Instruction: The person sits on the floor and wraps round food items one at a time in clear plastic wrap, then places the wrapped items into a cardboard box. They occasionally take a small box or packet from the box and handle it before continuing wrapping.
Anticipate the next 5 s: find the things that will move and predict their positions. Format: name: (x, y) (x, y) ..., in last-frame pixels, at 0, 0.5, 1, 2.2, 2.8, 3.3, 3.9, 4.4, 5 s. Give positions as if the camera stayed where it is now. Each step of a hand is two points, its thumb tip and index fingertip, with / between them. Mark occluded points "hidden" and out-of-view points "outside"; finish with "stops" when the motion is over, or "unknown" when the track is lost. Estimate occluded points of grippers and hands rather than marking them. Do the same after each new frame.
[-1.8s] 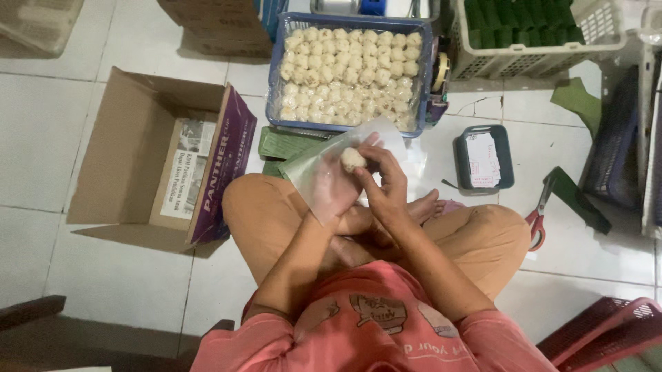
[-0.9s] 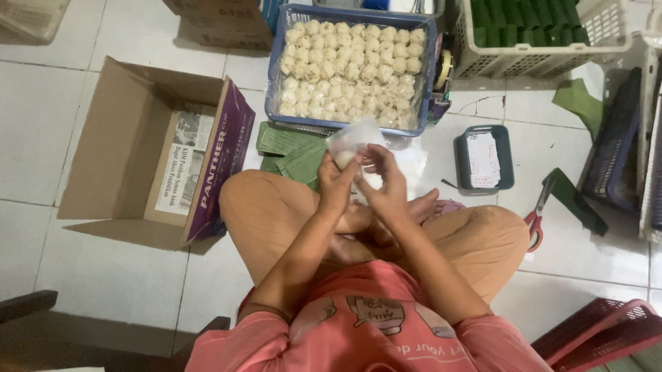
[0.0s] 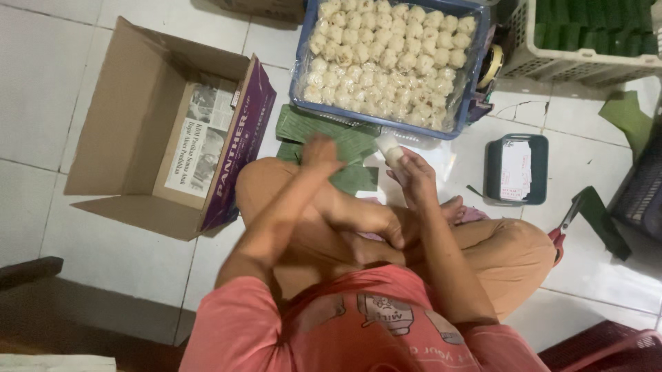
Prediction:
pale round food ball: (394, 155) (410, 167) (388, 172) hidden hidden hidden hidden hidden hidden
clear plastic wrap sheet: (391, 150) (404, 164) (380, 173) hidden hidden hidden hidden hidden hidden
green banana leaf wrapper (packet): (346, 146) (332, 141) (382, 187) (457, 169) (435, 175) (454, 148) (442, 153) (427, 171) (457, 183)
small clear plastic bag: hidden hidden hidden hidden hidden (417, 144) (409, 150) (390, 157) (437, 160)
left hand: (350, 161)/(335, 138) (317, 139)/(310, 135) (362, 125)/(392, 146) (426, 161)/(423, 122) (399, 149)/(389, 142) (408, 132)/(401, 129) (398, 139)/(399, 139) (359, 154)/(358, 151) (436, 171)/(433, 142)
right hand: (401, 160)/(398, 149) (412, 169)/(413, 160) (403, 176)/(406, 160) (438, 166)/(448, 148) (423, 170)/(433, 158) (438, 147)/(448, 139) (424, 146)/(438, 141) (422, 162)/(429, 152) (449, 169)/(449, 164)

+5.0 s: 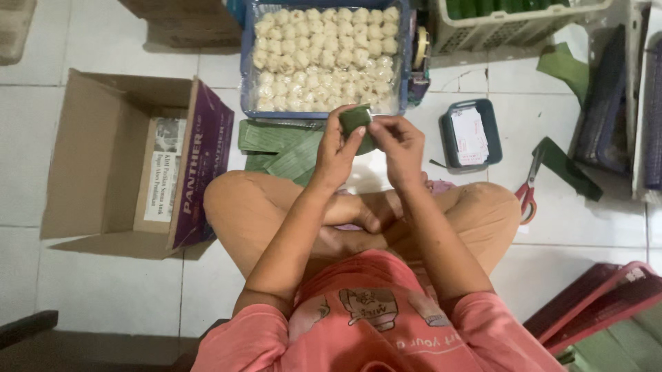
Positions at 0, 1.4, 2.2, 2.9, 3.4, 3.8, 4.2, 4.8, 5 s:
green banana leaf wrapper (packet): (357, 124) (338, 142) (308, 159) (315, 151) (323, 132) (349, 146) (372, 114) (380, 107) (377, 115)
small clear plastic bag: (362, 122) (343, 142) (311, 159) (317, 151) (325, 131) (351, 146) (374, 114) (382, 106) (379, 114)
white paper label with red print: hidden (475, 113) (331, 153) (323, 155) (329, 127) hidden hidden hidden hidden
left hand: (362, 131)/(353, 106) (350, 142)/(339, 123) (318, 160)/(300, 127) (329, 150)/(308, 123) (330, 141)/(323, 118) (343, 136)/(343, 133) (359, 109)/(358, 105) (373, 122)/(371, 114) (367, 131)/(369, 126)
right hand: (375, 129)/(375, 125) (481, 110)/(479, 109) (343, 158)/(345, 147) (341, 155)/(339, 144) (337, 153)/(334, 125) (418, 91)/(421, 85) (421, 63)/(419, 65) (428, 76)/(431, 78) (427, 90)/(427, 91)

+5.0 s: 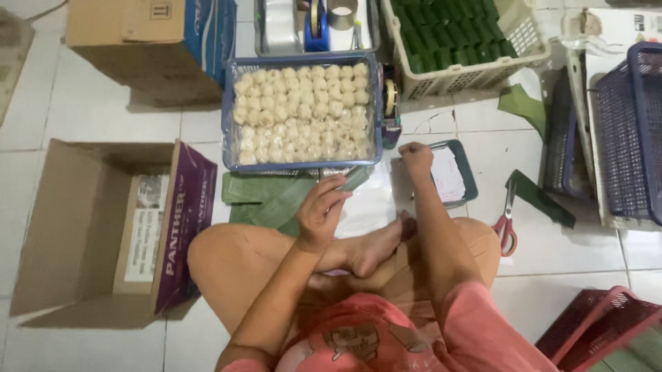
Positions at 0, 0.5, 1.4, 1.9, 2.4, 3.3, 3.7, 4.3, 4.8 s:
green banana leaf wrapper (packet): (352, 180) (357, 202) (156, 169) (137, 170) (140, 170) (222, 191) (308, 220) (346, 201) (327, 192)
small clear plastic bag: (354, 179) (359, 201) (157, 168) (138, 169) (141, 169) (224, 190) (309, 220) (347, 201) (329, 191)
white paper label with red print: hidden hidden (158, 167) (140, 168) (143, 169) (218, 199) (307, 220) (349, 200) (328, 191)
left hand: (344, 195)/(345, 192) (355, 213)/(352, 207) (164, 181)/(142, 170) (149, 172)/(133, 173) (147, 171)/(122, 164) (220, 204)/(218, 180) (315, 223)/(314, 197) (319, 214)/(328, 193) (328, 201)/(325, 189)
right hand: (400, 142)/(400, 142) (367, 206)/(380, 186) (205, 196)/(207, 156) (236, 218)/(232, 207) (265, 226)/(262, 214) (254, 194)/(247, 186) (317, 226)/(311, 196) (354, 205)/(356, 185) (338, 198)/(345, 192)

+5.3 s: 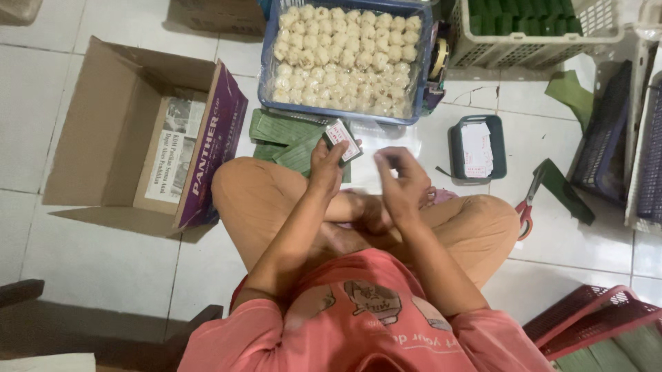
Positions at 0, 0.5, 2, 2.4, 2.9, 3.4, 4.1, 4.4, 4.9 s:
green banana leaf wrapper (packet): (341, 141) (348, 139) (347, 133) (361, 152) (379, 154) (366, 143) (371, 110) (376, 104) (361, 124)
small clear plastic bag: (343, 141) (350, 139) (348, 132) (364, 149) (382, 148) (371, 138) (378, 104) (382, 97) (363, 120)
white paper label with red print: (342, 139) (349, 137) (353, 129) hidden hidden hidden hidden hidden hidden
left hand: (346, 143)/(344, 133) (356, 148)/(351, 129) (350, 142)/(346, 121) (363, 146)/(355, 139) (376, 144)/(374, 138) (359, 133)/(356, 131) (371, 110)/(364, 102) (379, 112)/(377, 104) (361, 132)/(357, 121)
right hand: (378, 156)/(384, 149) (365, 151)/(369, 143) (353, 154)/(364, 131) (372, 154)/(386, 125) (397, 146)/(395, 138) (442, 76)/(441, 79) (444, 81)/(447, 81) (434, 97)/(435, 99) (370, 133)/(388, 122)

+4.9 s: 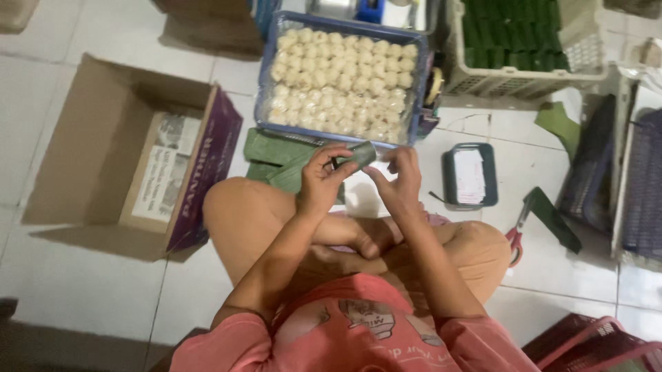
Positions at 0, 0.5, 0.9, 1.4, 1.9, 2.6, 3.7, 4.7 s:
green banana leaf wrapper (packet): (355, 157) (295, 163) (166, 104) (179, 113) (191, 121) stops
small clear plastic bag: (357, 156) (282, 164) (152, 102) (173, 112) (192, 122) stops
white paper label with red print: hidden (281, 163) (153, 100) (174, 111) (193, 122) stops
clear plastic wrap sheet: hidden hidden hidden hidden (371, 182) (380, 187) (387, 54) (358, 160)
left hand: (354, 167)/(351, 156) (276, 178)/(266, 153) (169, 108)/(149, 99) (175, 82)/(156, 76) (372, 194)/(373, 193) (375, 179)/(372, 182) (392, 74)/(395, 73) (345, 158)/(340, 133)
right hand: (364, 168)/(382, 158) (297, 171)/(295, 140) (284, 160)/(287, 139) (359, 167)/(363, 163) (406, 166)/(407, 161) (401, 168)/(399, 167) (393, 157)/(390, 152) (353, 169)/(359, 151)

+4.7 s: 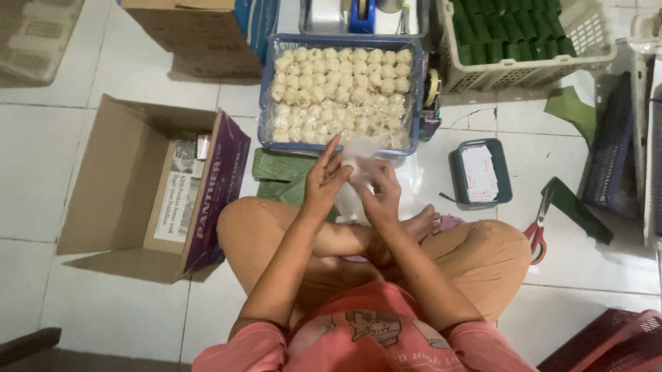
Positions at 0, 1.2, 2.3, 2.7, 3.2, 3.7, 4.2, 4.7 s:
clear plastic wrap sheet: (360, 170) (362, 180) (382, 182) (333, 194) hidden hidden hidden hidden
pale round food ball: (350, 167) (363, 187) (388, 184) (339, 193) hidden hidden hidden hidden
green banana leaf wrapper (packet): (296, 189) (296, 189) (303, 176) (318, 205) (356, 195) (362, 181) (356, 186) (371, 187)
left hand: (346, 170)/(340, 145) (365, 180)/(356, 171) (280, 170)/(279, 171) (318, 176)/(338, 179) (341, 181)/(346, 172) (355, 179)/(350, 165) (351, 186)/(342, 164) (362, 165)/(355, 161)
right hand: (356, 180)/(359, 161) (363, 193)/(376, 169) (390, 188)/(390, 179) (345, 195)/(344, 183) (360, 197)/(354, 190) (361, 188)/(368, 173) (357, 190)/(362, 178) (374, 185)/(379, 171)

